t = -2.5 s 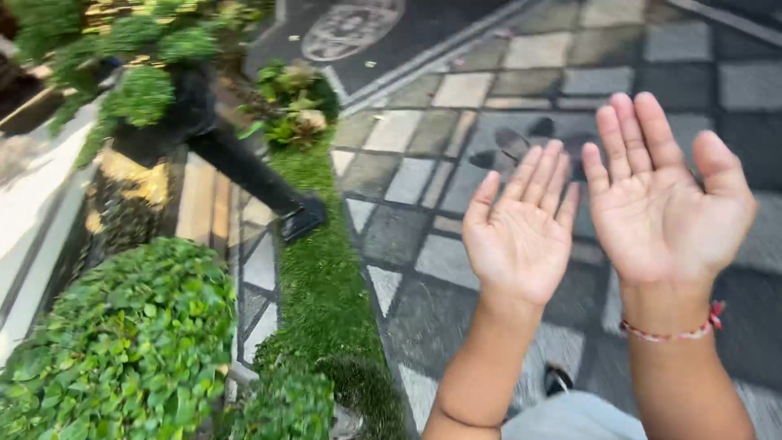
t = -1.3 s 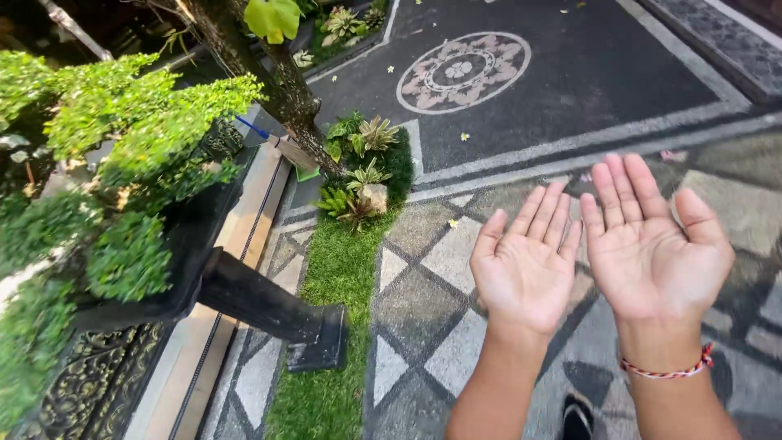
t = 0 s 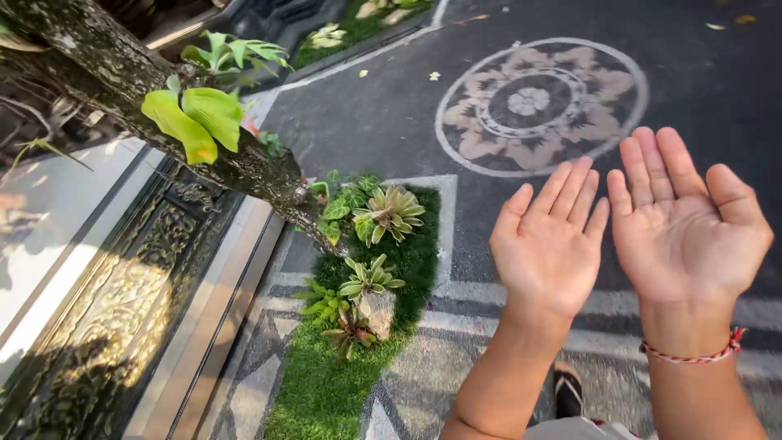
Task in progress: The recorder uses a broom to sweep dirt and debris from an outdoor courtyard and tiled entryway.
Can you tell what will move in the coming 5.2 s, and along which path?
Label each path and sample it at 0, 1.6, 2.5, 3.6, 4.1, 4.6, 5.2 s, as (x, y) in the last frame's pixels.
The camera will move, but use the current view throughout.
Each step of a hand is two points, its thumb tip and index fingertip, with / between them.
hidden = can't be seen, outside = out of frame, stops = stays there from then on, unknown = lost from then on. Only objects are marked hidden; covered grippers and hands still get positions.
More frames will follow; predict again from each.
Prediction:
left hand: (520, 193)/(570, 162) outside (231, 15)/(227, 18) (136, 49)/(140, 50) (93, 64)/(94, 64) (59, 74)/(61, 74) (28, 98)/(27, 98)
right hand: (719, 173)/(658, 133) outside (242, 15)/(233, 15) (146, 35)/(142, 40) (102, 51)/(98, 55) (69, 61)/(66, 65) (32, 80)/(30, 82)

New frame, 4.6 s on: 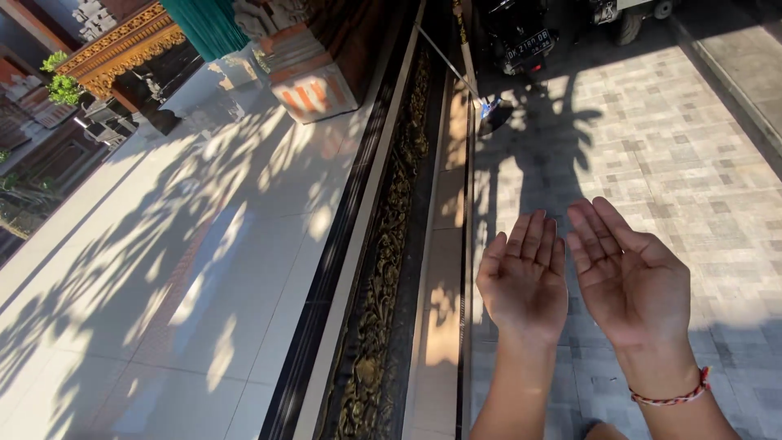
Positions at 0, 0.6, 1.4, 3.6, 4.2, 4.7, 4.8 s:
broom with grey handle, blue head and black bristles: (459, 76) (459, 76) (459, 76) outside outside outside outside
left hand: (500, 238)/(528, 211) (472, 48)/(471, 47) (434, 18)/(434, 21) outside outside outside outside
right hand: (629, 225)/(595, 201) (528, 8)/(516, 11) outside unknown

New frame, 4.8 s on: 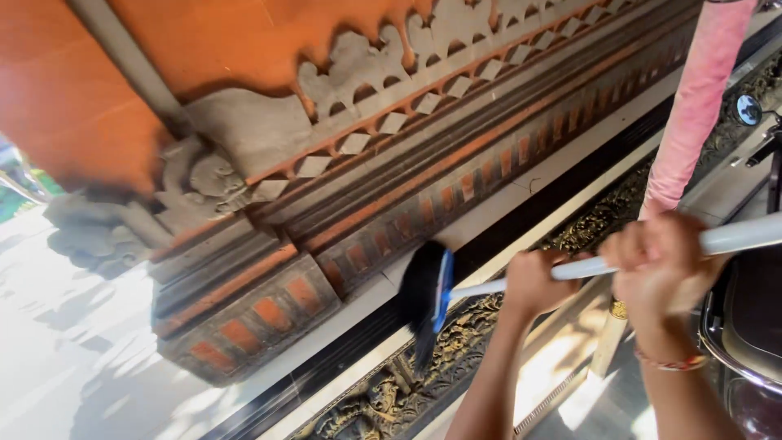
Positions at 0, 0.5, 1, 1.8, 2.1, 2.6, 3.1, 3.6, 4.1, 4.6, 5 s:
broom with grey handle, blue head and black bristles: (568, 271) (635, 171) (616, 103) (641, 136) (637, 136) (652, 92) (669, 58) (677, 59) (685, 52) (690, 34) (708, 31)
left hand: (585, 264)/(570, 275) (660, 158)/(660, 156) (617, 73)/(631, 77) (659, 143)/(663, 130) (656, 141)/(662, 128) (644, 95)/(651, 100) (637, 53)/(638, 60) (656, 71)/(656, 66) (664, 66)/(664, 61) (654, 38)/(657, 36) (669, 38)/(673, 36)
right hand: (679, 211)/(668, 249) (674, 123)/(696, 126) (659, 37)/(644, 60) (647, 112)/(619, 122) (634, 122)/(616, 120) (646, 98)/(638, 93) (663, 75)/(654, 79) (672, 81)/(663, 87) (681, 68)/(671, 73) (673, 48)/(666, 52) (690, 50)/(681, 54)

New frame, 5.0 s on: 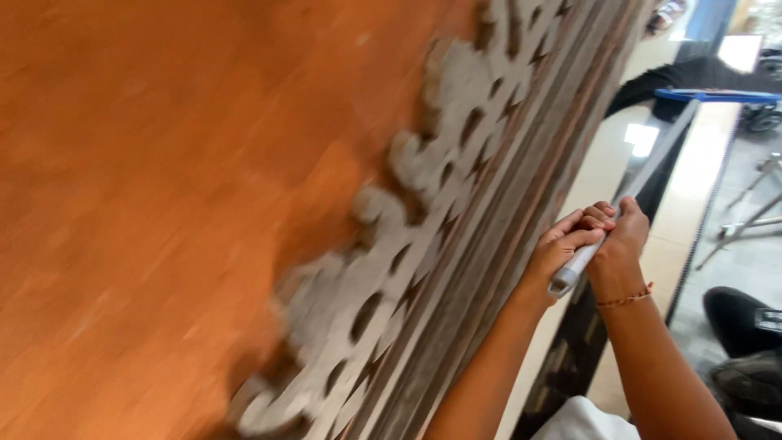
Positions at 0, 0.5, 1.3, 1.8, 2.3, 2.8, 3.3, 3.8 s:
broom with grey handle, blue head and black bristles: (655, 159) (734, 15) outside outside (747, 72) (780, 46) (706, 133) (742, 130)
left hand: (597, 230)/(601, 211) (708, 65)/(711, 52) outside outside outside/(736, 12) (718, 43)/(708, 62) (729, 89)/(707, 112) (764, 112)/(729, 136)
right hand: (629, 194)/(616, 213) (714, 52)/(709, 70) outside outside (749, 86)/(757, 87) outside (701, 155)/(698, 158) (753, 154)/(750, 162)

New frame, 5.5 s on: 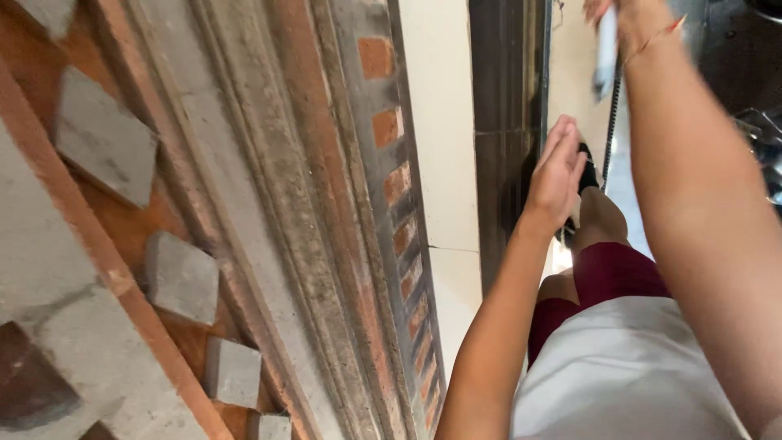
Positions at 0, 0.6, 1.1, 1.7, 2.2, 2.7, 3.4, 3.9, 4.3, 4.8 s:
broom with grey handle, blue head and black bristles: hidden (608, 179) (584, 72) (616, 75) (606, 75) (599, 76) (633, 246) (592, 283) (585, 337) (575, 355)
left hand: (566, 136)/(568, 119) (559, 185)/(562, 160) (549, 199)/(549, 178) (586, 151)/(585, 127) (585, 90)/(578, 59) (589, 162)/(587, 134) (581, 304)/(578, 274) (602, 336)/(584, 302) (557, 354)/(558, 333) (558, 398)/(562, 366)

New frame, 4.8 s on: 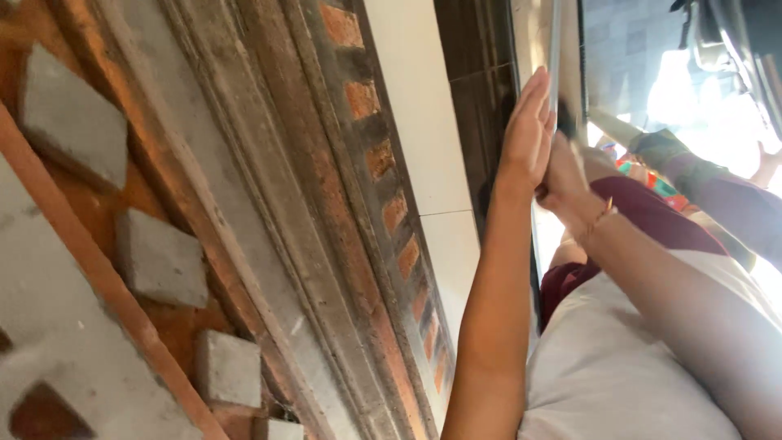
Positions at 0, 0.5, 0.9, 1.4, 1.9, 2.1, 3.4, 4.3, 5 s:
broom with grey handle, blue head and black bristles: (556, 55) (591, 61) (564, 112) (561, 99) (555, 96) (547, 98) (631, 225) (699, 318) (753, 355)
left hand: (538, 82)/(539, 64) (559, 104)/(547, 80) (591, 157)/(604, 117) (606, 122)/(597, 128) (594, 90)/(591, 104) (572, 124)/(582, 99) (645, 179)/(638, 181) (732, 299)/(717, 303) outside/(766, 335)
right hand: (559, 128)/(547, 131) (602, 116)/(602, 115) (590, 188)/(592, 180) (583, 157)/(574, 161) (588, 158)/(544, 143) (549, 178)/(537, 154) (624, 295)/(633, 292) (733, 397)/(761, 400) outside

